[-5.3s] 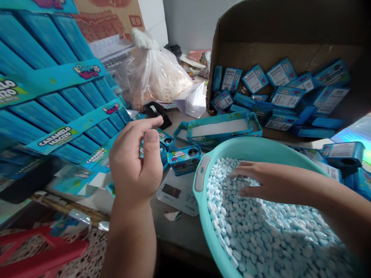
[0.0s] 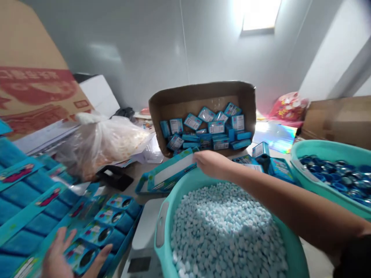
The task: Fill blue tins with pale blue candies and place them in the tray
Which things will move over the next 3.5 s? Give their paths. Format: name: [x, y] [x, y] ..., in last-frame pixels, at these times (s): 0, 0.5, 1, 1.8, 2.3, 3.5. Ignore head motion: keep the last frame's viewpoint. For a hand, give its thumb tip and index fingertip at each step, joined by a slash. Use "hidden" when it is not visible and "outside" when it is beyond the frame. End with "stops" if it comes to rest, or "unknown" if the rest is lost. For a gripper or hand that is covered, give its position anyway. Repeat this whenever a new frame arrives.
blue candy tin: hidden [203, 134] [196, 189] [188, 189] [190, 190] [190, 193]
right hand: [202, 164]/[198, 166] [192, 142]/[192, 135] [211, 188]/[194, 140] unknown

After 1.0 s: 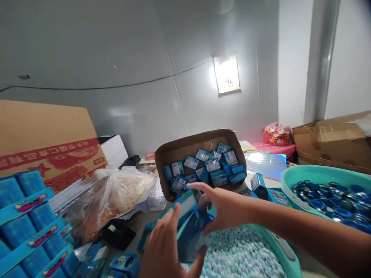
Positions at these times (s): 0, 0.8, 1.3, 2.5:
blue candy tin: [193, 230] [190, 234] [190, 234] [192, 238]
left hand: [195, 245]/[186, 208] [181, 241]/[171, 218] [185, 236]/[173, 224] [191, 231]/[186, 218]

